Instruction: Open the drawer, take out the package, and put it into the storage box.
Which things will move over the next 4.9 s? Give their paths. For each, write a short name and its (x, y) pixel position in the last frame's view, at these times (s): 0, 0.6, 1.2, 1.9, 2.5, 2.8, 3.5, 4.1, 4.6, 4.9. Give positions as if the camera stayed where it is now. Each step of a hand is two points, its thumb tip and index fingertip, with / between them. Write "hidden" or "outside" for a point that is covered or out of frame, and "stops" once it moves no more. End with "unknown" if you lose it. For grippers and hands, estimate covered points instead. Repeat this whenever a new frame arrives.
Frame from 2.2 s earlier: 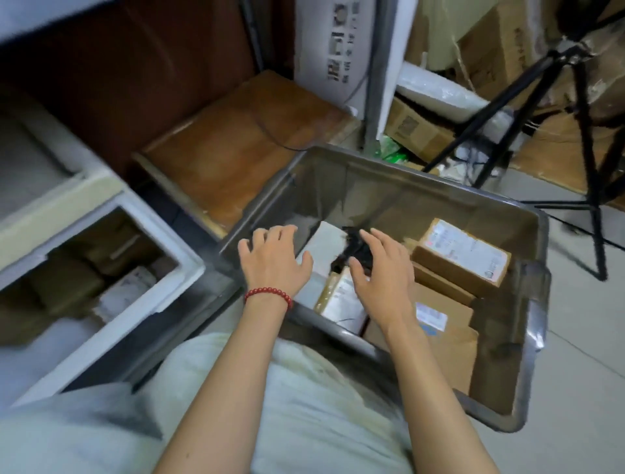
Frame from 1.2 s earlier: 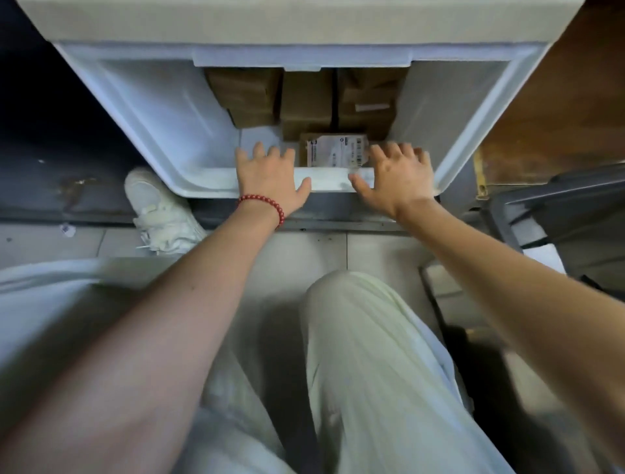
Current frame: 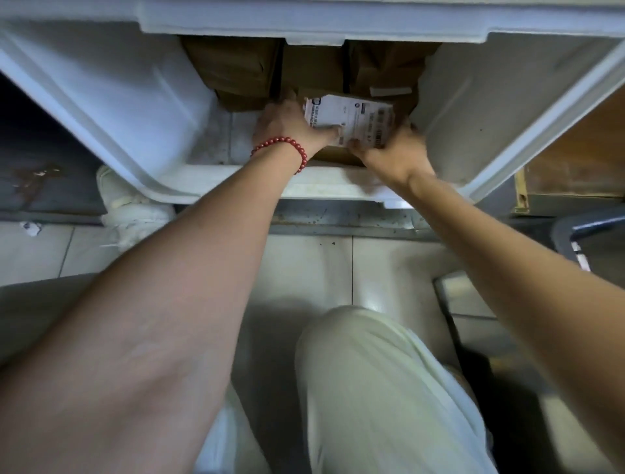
small flat cardboard package with white label: (350, 125) (392, 222) (470, 318) (484, 319) (497, 321) (505, 332) outside outside outside outside
left hand: (341, 127)/(298, 101) (359, 244)/(292, 179) (396, 339)/(338, 235) (446, 383)/(341, 249) (445, 372)/(352, 258) (486, 373)/(374, 241) outside outside outside outside
right hand: (344, 137)/(386, 117) (461, 234)/(487, 200) outside/(600, 317) outside/(595, 323) outside/(580, 346) outside outside outside outside outside

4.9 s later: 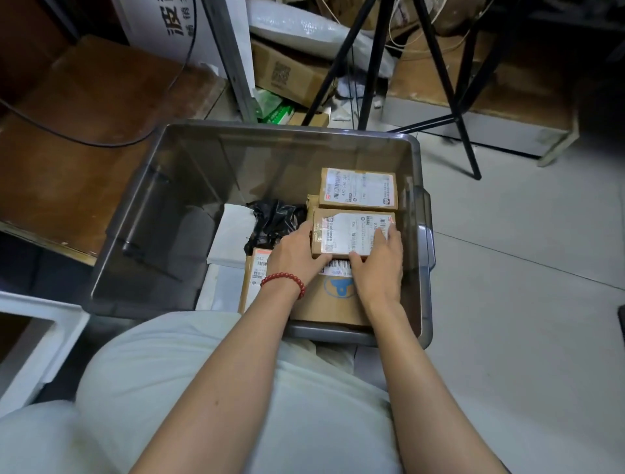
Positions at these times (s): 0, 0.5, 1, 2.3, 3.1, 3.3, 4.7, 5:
left hand: (331, 253)/(318, 222) (302, 239)/(288, 218) (63, 353)/(34, 347) outside outside outside outside outside
right hand: (356, 250)/(384, 221) (330, 242)/(347, 216) (137, 323)/(145, 295) outside outside outside (19, 402)/(16, 363) outside

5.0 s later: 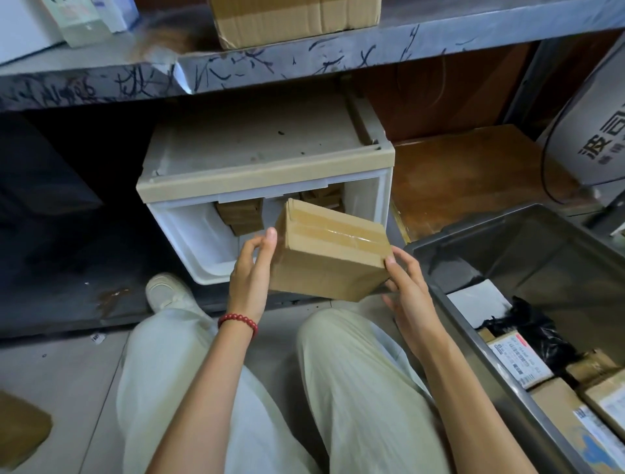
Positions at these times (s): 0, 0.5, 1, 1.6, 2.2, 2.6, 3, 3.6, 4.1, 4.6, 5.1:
larger cardboard box with blue-marked label and handwritten characters: (330, 250) (344, 248) (347, 240) (430, 230) outside outside outside outside outside hidden hidden
left hand: (271, 230)/(281, 235) (285, 232)/(295, 238) (304, 236)/(298, 234) (374, 230)/(368, 225) (606, 281)/(590, 264) outside outside outside (417, 253)/(402, 231) (290, 278)/(272, 259) (284, 274)/(266, 255)
right hand: (384, 255)/(386, 245) (399, 250)/(386, 254) (397, 251)/(381, 247) (464, 254)/(464, 241) outside outside outside outside (476, 280)/(501, 261) (346, 275)/(357, 251) (335, 276)/(345, 251)

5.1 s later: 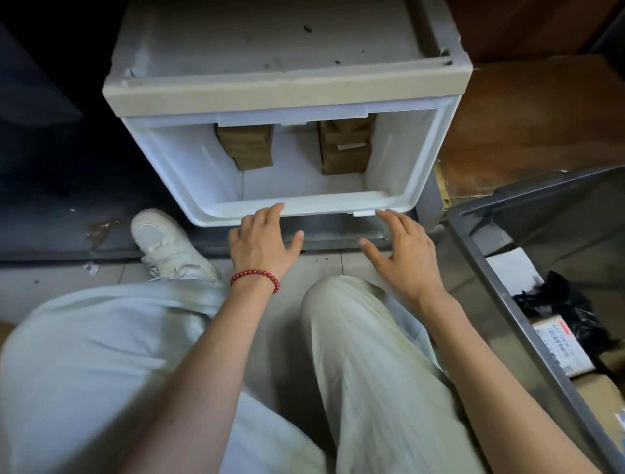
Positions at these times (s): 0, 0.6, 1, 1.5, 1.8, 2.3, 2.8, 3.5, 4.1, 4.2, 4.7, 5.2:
taped cardboard box with black scribbles on label: (245, 142) (245, 142) (246, 136) (253, 135) (255, 137) (259, 140) (290, 158) (297, 165) (304, 157) (306, 162) (349, 157) (361, 157)
left hand: (298, 227)/(278, 200) (265, 182)/(248, 146) (253, 161)/(226, 129) (257, 155)/(227, 124) (263, 157)/(236, 124) (270, 152)/(244, 124) (288, 165)/(262, 141) (301, 176)/(271, 144) (297, 191)/(273, 142) (301, 200)/(272, 147) (323, 188)/(283, 117) (323, 186)/(280, 109)
right hand: (362, 236)/(377, 206) (289, 167)/(297, 143) (269, 162)/(278, 126) (262, 153)/(278, 125) (270, 127)/(278, 124) (277, 133)/(281, 129) (325, 169)/(321, 162) (316, 167)/(317, 162) (327, 190)/(343, 167) (335, 193)/(345, 170) (399, 158)/(425, 125) (418, 131)/(441, 122)

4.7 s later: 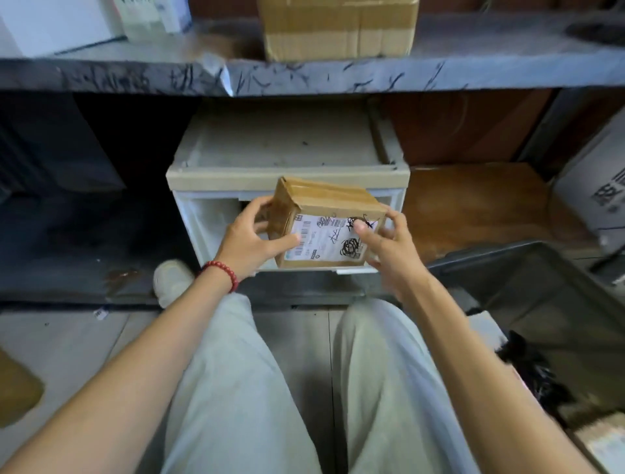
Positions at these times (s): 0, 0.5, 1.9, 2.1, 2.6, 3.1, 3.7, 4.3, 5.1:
taped cardboard box with black scribbles on label: (327, 225) (331, 212) (331, 235) (326, 241) (336, 237) (370, 224) (611, 298) (506, 317) (486, 328)
left hand: (304, 238)/(283, 197) (303, 236)/(281, 193) (295, 212)/(291, 218) (293, 216)/(291, 221) (309, 257)/(291, 211) (340, 232)/(325, 199) (572, 270)/(544, 234) (489, 296)/(483, 279) (455, 338)/(484, 293)
right hand: (353, 224)/(371, 206) (363, 209)/(381, 205) (384, 212)/(369, 227) (367, 230)/(360, 240) (367, 224)/(362, 237) (384, 251)/(404, 221) (608, 321)/outside (535, 322)/(532, 330) (507, 334)/(512, 344)

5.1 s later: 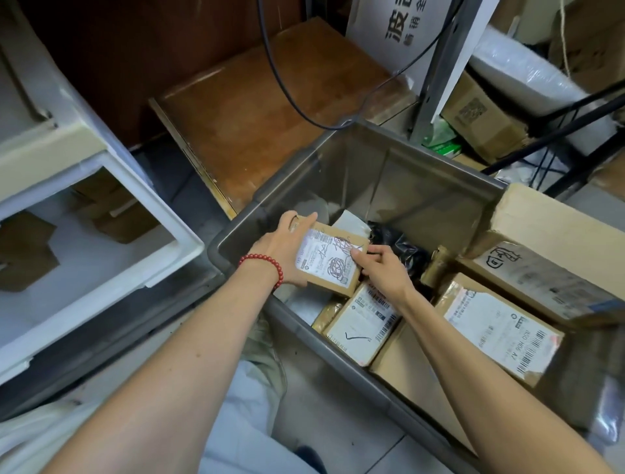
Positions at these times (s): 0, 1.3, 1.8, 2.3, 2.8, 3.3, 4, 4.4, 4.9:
larger cardboard box with blue-marked label and handwritten characters: (552, 256) (552, 256) (552, 256) (552, 256) (552, 256) (552, 256) (491, 225) (367, 206) (384, 239)
taped cardboard box with black scribbles on label: (327, 257) (328, 240) (328, 266) (315, 250) (297, 278) (324, 285) stops
left hand: (303, 286)/(313, 216) (351, 258)/(325, 201) (346, 266)/(326, 234) (323, 235)/(316, 208) (315, 233)/(312, 212) (392, 216)/(384, 192) (473, 216)/(457, 179) (339, 208)/(329, 183) (352, 238)/(355, 221)
right hand: (350, 249)/(362, 250) (366, 232)/(355, 240) (352, 245)/(363, 249) (330, 232)/(343, 244) (322, 265)/(343, 258) (436, 236)/(450, 209) (555, 251)/(565, 248) (404, 222)/(432, 199) (393, 252)/(421, 241)

